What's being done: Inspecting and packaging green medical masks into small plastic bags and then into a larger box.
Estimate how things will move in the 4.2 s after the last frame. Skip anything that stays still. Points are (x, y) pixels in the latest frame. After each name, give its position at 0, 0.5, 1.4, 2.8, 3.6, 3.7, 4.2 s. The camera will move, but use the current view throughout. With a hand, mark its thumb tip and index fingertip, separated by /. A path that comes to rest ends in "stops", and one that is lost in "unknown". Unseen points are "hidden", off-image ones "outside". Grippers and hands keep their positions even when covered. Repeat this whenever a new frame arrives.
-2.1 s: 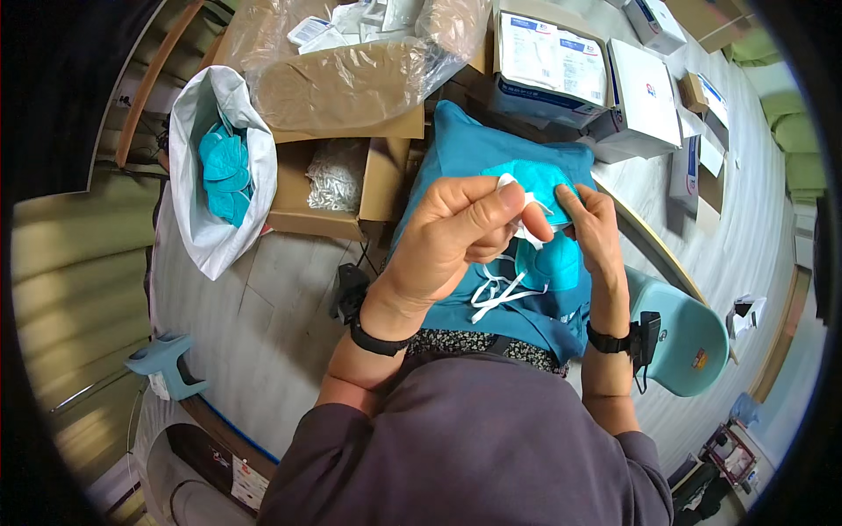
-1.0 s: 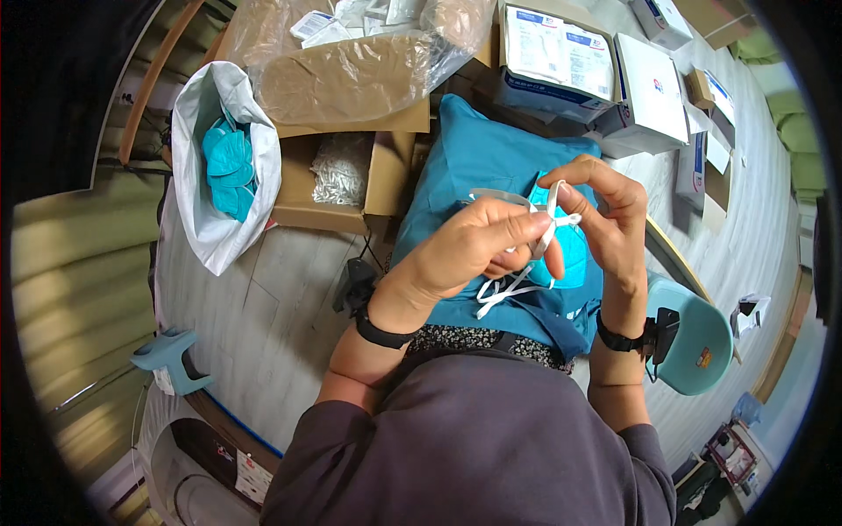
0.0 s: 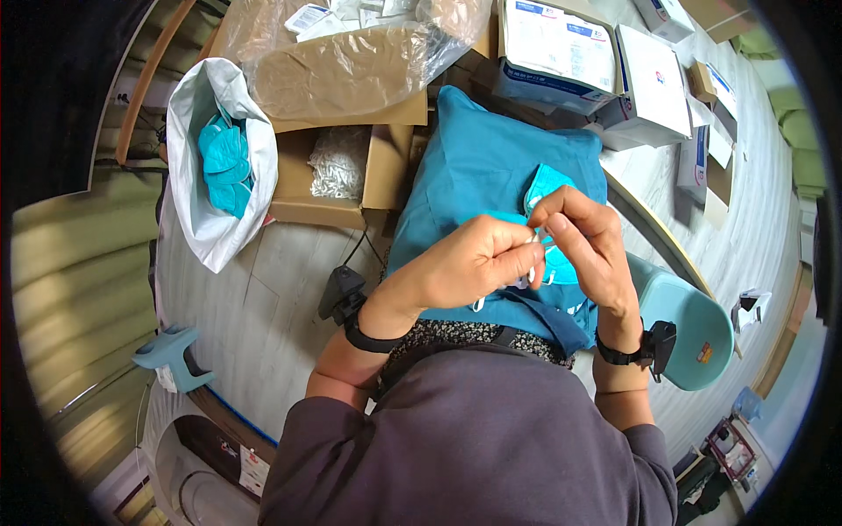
teal folded mask: (508, 221) (546, 266) (518, 273) (515, 252) (540, 229) (526, 232) (508, 236)
left hand: (542, 253)/(541, 279) (512, 329)/(489, 360) (473, 218)/(510, 246) (469, 208)/(464, 211) (522, 235)/(513, 237) (518, 235)/(508, 234) (509, 246)/(497, 248)
right hand: (538, 225)/(548, 234) (600, 280)/(645, 300) (530, 267)/(572, 287) (573, 212)/(558, 250) (589, 215)/(602, 194) (554, 230)/(563, 214) (585, 223)/(593, 226)

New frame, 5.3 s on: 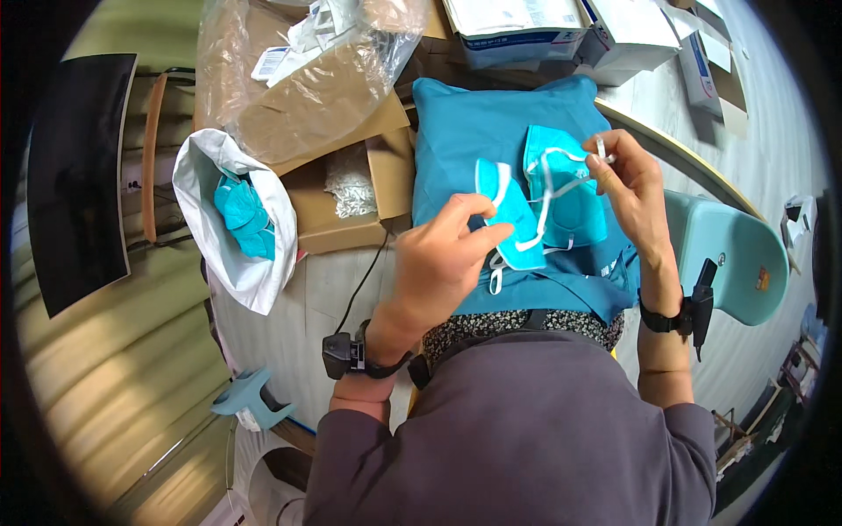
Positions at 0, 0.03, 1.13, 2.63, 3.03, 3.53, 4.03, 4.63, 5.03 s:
teal folded mask: (509, 214) (509, 217) (503, 191) (327, 209) (232, 216) (232, 216) hidden hidden hidden
teal folded mask: (566, 188) (566, 188) (566, 188) (566, 188) (566, 188) (569, 184) (577, 178) (570, 166) (533, 160)
left hand: (480, 243)/(500, 230) (483, 242)/(503, 228) (509, 229)/(491, 239) (338, 221)/(342, 213) (316, 208)/(326, 201) (534, 212)/(524, 203) (547, 195)/(539, 188) (574, 218)/(533, 156) (550, 197)/(554, 210)
right hand: (589, 160)/(587, 153) (583, 166)/(580, 158) (519, 214)/(530, 208) (520, 169)/(531, 168) (520, 165)/(516, 142) (596, 169)/(608, 169) (612, 161)/(614, 164) (598, 140)/(598, 139) (572, 152)/(552, 143)

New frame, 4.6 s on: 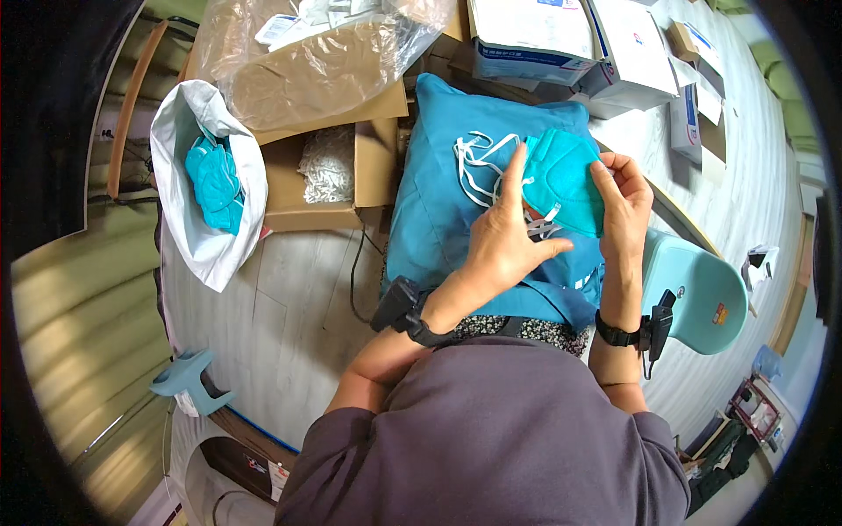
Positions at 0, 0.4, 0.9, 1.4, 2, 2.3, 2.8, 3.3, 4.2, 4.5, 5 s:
teal folded mask: (564, 180) (532, 168) (534, 181) (483, 165) (509, 209) (546, 234) (538, 188) (496, 144) (495, 169) (489, 163) (467, 193)
left hand: (562, 229)/(534, 164) (544, 205)/(543, 219) (537, 214)/(530, 229) (487, 191)/(480, 210) (503, 236)/(505, 244) (495, 219)/(519, 244) (514, 233)/(512, 191) (487, 179)/(477, 174) (488, 194)/(488, 194) (496, 197)/(485, 207) (464, 206)/(458, 220)
right hand: (596, 161)/(595, 161) (574, 166)/(554, 156) (558, 179)/(565, 180) (533, 205)/(543, 191) (561, 197)/(557, 193) (559, 213)/(550, 178) (546, 176)/(537, 163) (525, 191)/(497, 183) (565, 174)/(566, 175) (508, 199)/(519, 183) (496, 232)/(506, 215)

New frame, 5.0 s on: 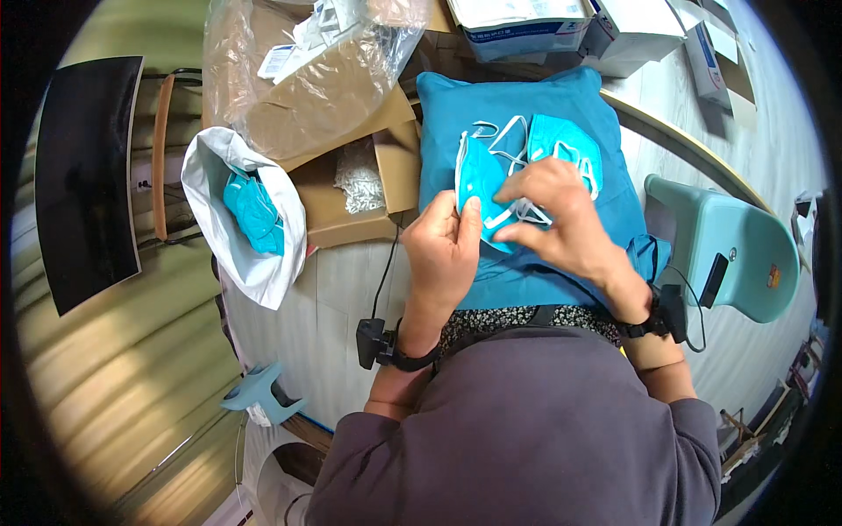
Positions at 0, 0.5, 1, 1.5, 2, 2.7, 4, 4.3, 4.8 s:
teal folded mask: (482, 187) (424, 174) (452, 266) (496, 274) (501, 274) (501, 267) (492, 255) (495, 258) (503, 293)
teal folded mask: (567, 151) (567, 151) (553, 148) (596, 188) (536, 142) (525, 152) (454, 144) (452, 149) (471, 185)
left hand: (473, 203)/(471, 217) (402, 207)/(405, 200) (427, 207)/(448, 200) (517, 203)/(495, 172) (504, 197)/(475, 154) (501, 194)/(488, 194) (456, 179)/(456, 169) (468, 184)/(468, 188) (492, 218)/(479, 227)
right hand: (508, 224)/(515, 206) (516, 264)/(514, 249) (589, 150)/(597, 139) (630, 153)/(628, 141) (583, 141)/(582, 131) (545, 151)/(550, 137) (514, 194)/(513, 185) (490, 210)/(496, 199) (527, 170)/(535, 174)

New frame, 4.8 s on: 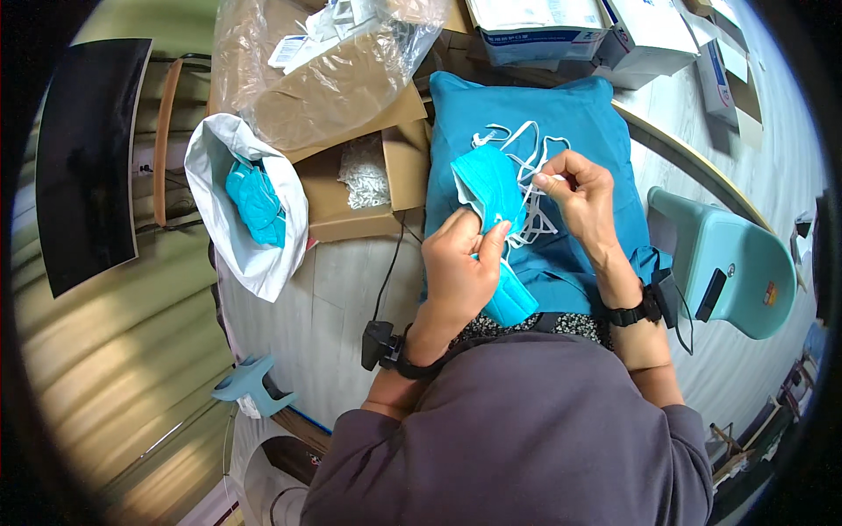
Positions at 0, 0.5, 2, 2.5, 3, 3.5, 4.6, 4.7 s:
teal folded mask: (509, 297) (473, 291) (409, 269) (457, 340) (293, 231) hidden hidden hidden
teal folded mask: (489, 188) (521, 222) (522, 277) (449, 330) (254, 209) (255, 212) hidden hidden
bunch of white elastic straps: (531, 178) (531, 178) (531, 178) (531, 178) (531, 178) (531, 178) (332, 179) (340, 175)
left hand: (502, 222)/(488, 229) (472, 233)/(483, 214) (489, 300)/(509, 281) (469, 306)/(462, 299) (256, 217)/(267, 211) (379, 178)/(355, 161) (344, 182)/(320, 175) (347, 183)/(317, 173)
right hand: (538, 176)/(546, 180) (558, 172)/(553, 163) (530, 253)/(508, 237) (578, 182)/(572, 178) (562, 200)/(558, 202) (576, 171)/(590, 117) (602, 162)/(595, 168) (606, 155)/(598, 160)

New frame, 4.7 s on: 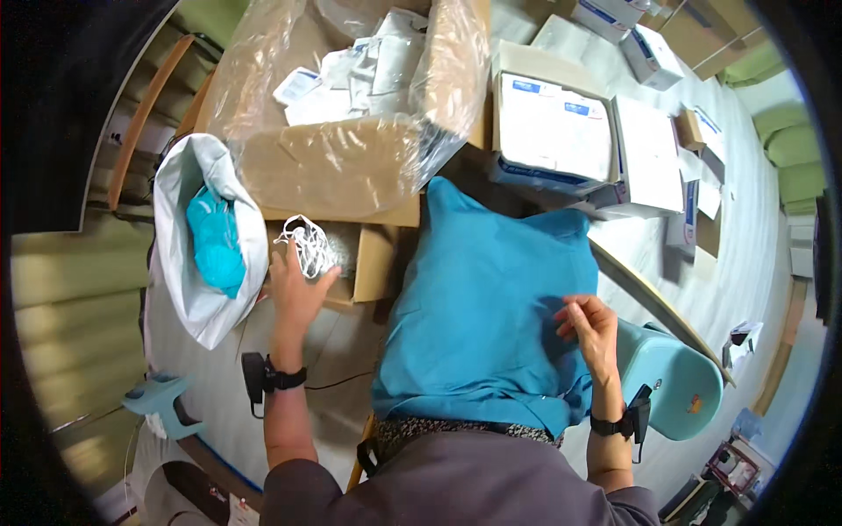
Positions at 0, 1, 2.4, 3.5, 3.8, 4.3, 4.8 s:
bunch of white elastic straps: (309, 246) (326, 249) stops
stack of white mask packets: (584, 134) (583, 135) (598, 133) (526, 298) (506, 346) (508, 354) (508, 363)
left hand: (320, 266)/(291, 245) (476, 282)/(474, 249) (476, 278)/(475, 251) (517, 302)/(521, 251) (495, 343)/(521, 292) (526, 335)/(537, 312) (516, 343)/(522, 325)
right hand: (573, 304)/(564, 306) (567, 164)/(592, 128) (609, 149)/(612, 132) (500, 386)/(524, 339) (590, 317)/(581, 319) (559, 336)/(562, 317) (544, 336)/(549, 323)

